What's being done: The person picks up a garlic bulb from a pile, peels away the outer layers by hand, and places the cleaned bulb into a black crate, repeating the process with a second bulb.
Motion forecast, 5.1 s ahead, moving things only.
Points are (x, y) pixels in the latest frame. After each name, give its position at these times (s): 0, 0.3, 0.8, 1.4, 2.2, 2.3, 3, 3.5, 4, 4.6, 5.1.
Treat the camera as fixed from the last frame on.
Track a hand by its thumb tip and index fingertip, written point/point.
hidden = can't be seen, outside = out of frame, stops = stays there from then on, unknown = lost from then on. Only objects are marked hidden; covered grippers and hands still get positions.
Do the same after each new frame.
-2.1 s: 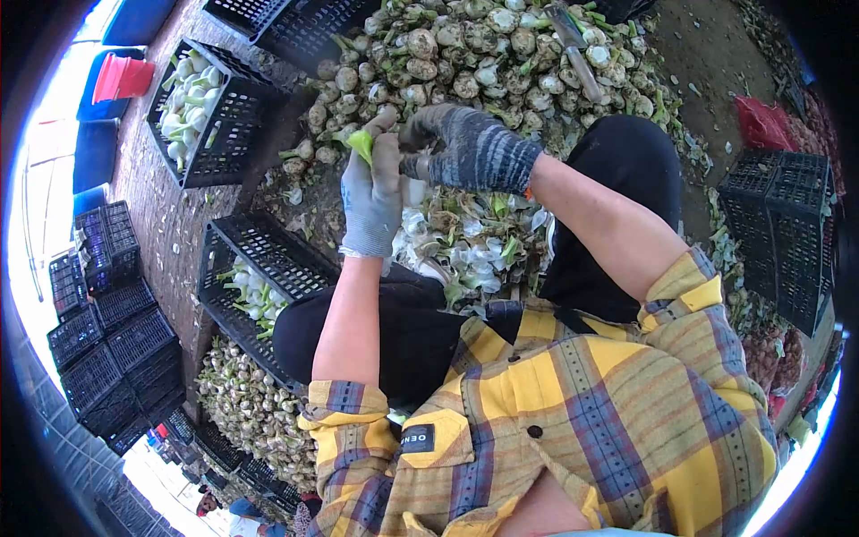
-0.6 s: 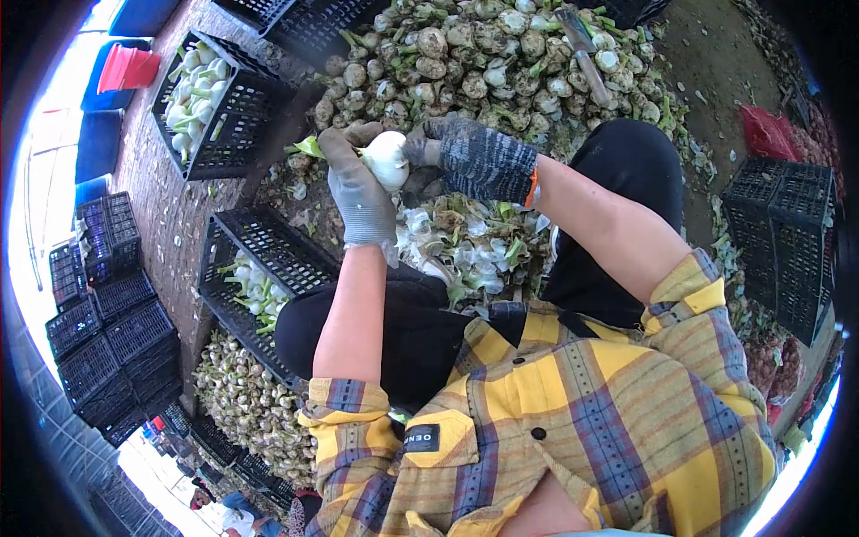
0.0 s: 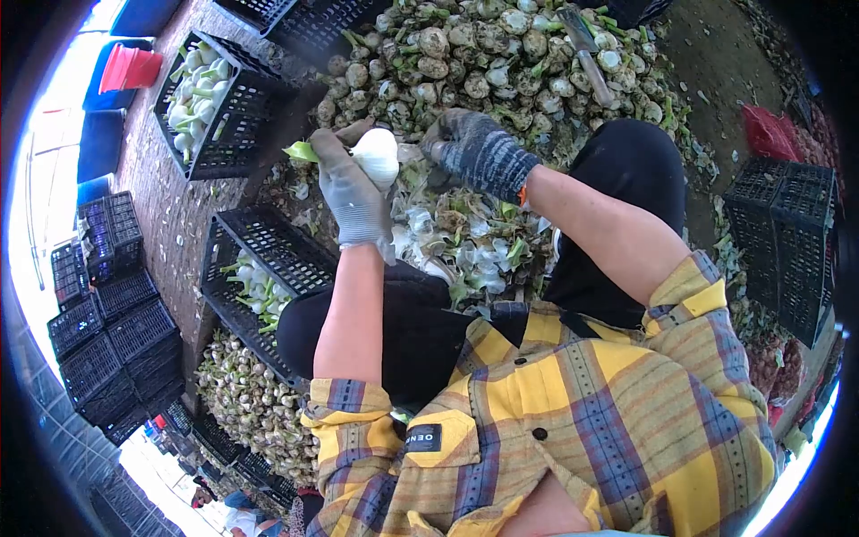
garlic bulb with green stem: (374, 157) (381, 158) (392, 151) (393, 168) (390, 160) (388, 156) (384, 164) (387, 172) (378, 169) (379, 165) (387, 166)
left hand: (318, 133)/(365, 126) (318, 137)/(369, 127) (352, 128)/(388, 124) (360, 136)/(392, 128) (349, 131)/(385, 129) (345, 131)/(380, 129) (362, 143)/(380, 134) (357, 142)/(386, 136) (341, 143)/(368, 132) (340, 143)/(372, 131) (348, 144)/(380, 135)
right hand: (418, 146)/(423, 144) (402, 146)/(409, 148) (411, 142)/(413, 144) (403, 138)/(398, 156) (415, 147)/(414, 153) (418, 144)/(414, 150) (414, 149)/(413, 163) (405, 162)/(394, 165) (403, 153)/(389, 154) (398, 159)/(396, 159) (399, 164)/(398, 164)

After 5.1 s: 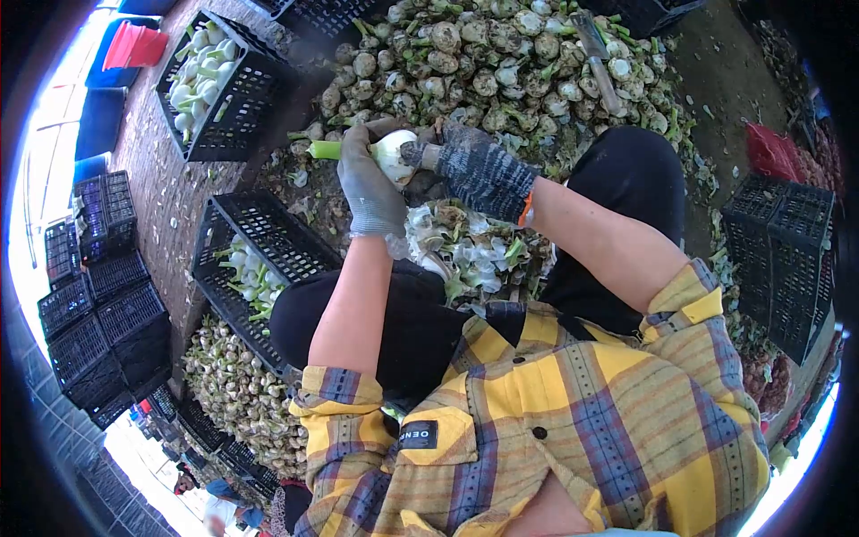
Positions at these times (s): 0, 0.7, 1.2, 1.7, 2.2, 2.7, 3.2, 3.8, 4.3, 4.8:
garlic bulb with green stem: (395, 156) (389, 156) (387, 156) (391, 147) (411, 157) (393, 152) (379, 147) (240, 223) (318, 439) hidden
left hand: (357, 131)/(390, 124) (352, 133)/(385, 120) (349, 134)/(379, 125) (376, 126)/(409, 118) (377, 126)/(408, 124) (373, 128)/(385, 118) (344, 126)/(365, 116) (211, 215)/(228, 189) (307, 438)/(310, 433) (288, 417)/(288, 419)
right hand: (409, 154)/(407, 155) (400, 155)/(409, 151) (402, 165)/(411, 151) (392, 124)/(394, 108) (441, 70)/(444, 78) (431, 82)/(429, 91) (402, 140)/(400, 144) (506, 148)/(480, 144) (584, 266)/(551, 266) (544, 200)/(502, 221)

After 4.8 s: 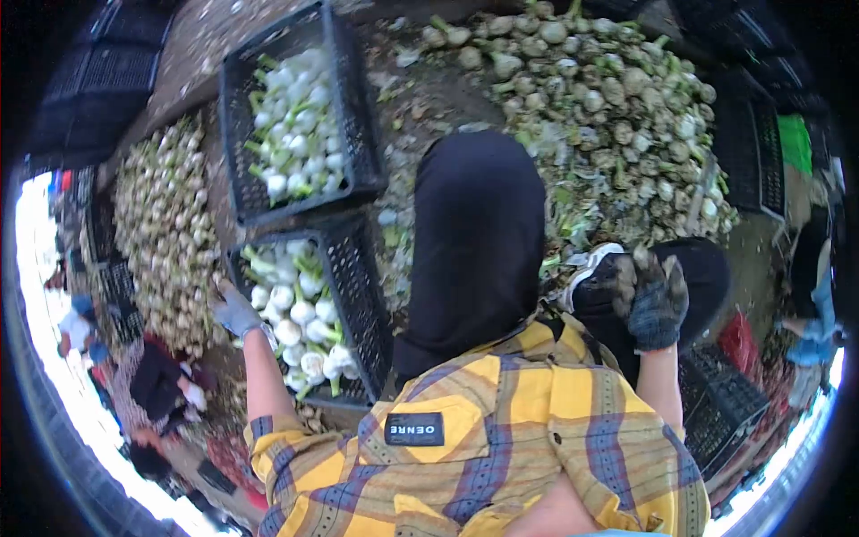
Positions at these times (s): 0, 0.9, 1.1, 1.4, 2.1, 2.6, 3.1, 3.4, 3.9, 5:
garlic bulb with green stem: (434, 36) (434, 35) (434, 34) (434, 34) (598, 41) (683, 167) (666, 154) (660, 160) (658, 164) (657, 168)
left hand: (224, 280)/(220, 281) (448, 46)/(437, 13) (448, 46)/(439, 11) (450, 37)/(422, 24) (610, 8)/(619, 28) (701, 157)/(689, 119) (684, 143)/(679, 123) (678, 124)/(671, 132) (676, 125)/(672, 143) (677, 161)/(659, 151)
right hand: (678, 263)/(648, 252) (697, 137)/(684, 136) (696, 123)/(679, 126) (676, 177)/(653, 179) (718, 203)/(694, 199) (718, 183)/(692, 172) (689, 173)/(671, 159) (686, 174)/(678, 159) (685, 178)/(667, 163) (679, 178)/(666, 167)

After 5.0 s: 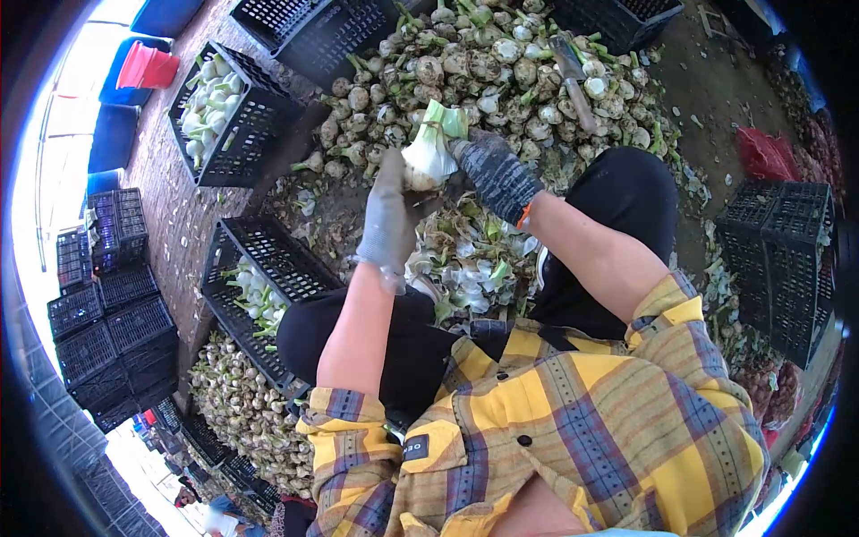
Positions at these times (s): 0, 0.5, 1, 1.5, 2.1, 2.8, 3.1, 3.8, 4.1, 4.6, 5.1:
garlic bulb with green stem: (424, 164) (425, 168) (426, 171) (416, 174) (385, 171) (377, 194) (406, 205) (412, 189) (407, 187) (381, 191) (372, 193)
left hand: (405, 155)/(413, 149) (406, 161)/(418, 148) (403, 165)/(420, 154) (402, 162)/(412, 148) (361, 153)/(387, 147) (343, 165)/(369, 151) (391, 167)/(404, 153) (377, 160)/(401, 164) (377, 160)/(391, 162) (356, 168)/(378, 156) (341, 170)/(365, 159)
right hand: (449, 146)/(439, 147) (450, 147)/(439, 142) (457, 144)/(442, 148) (445, 166)/(437, 151) (477, 121)/(467, 115) (425, 208)/(427, 193) (420, 181)/(422, 194) (428, 185)/(430, 174) (427, 188)/(432, 180) (449, 147)/(442, 158) (422, 174)/(430, 181)

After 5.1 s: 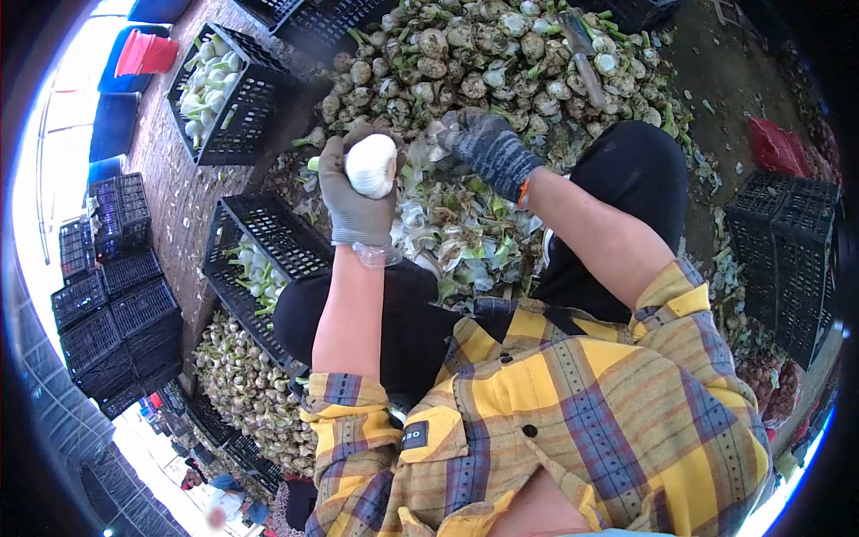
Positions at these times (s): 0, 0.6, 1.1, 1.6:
garlic bulb with green stem: (370, 164) (377, 165) (310, 179) (290, 386)
left hand: (337, 141)/(363, 129) (346, 141)/(375, 128) (264, 177)/(279, 157) (292, 382)/(277, 381)
right hand: (423, 144)/(432, 152) (412, 192)/(406, 172) (560, 205)/(529, 229) (532, 142)/(487, 150)

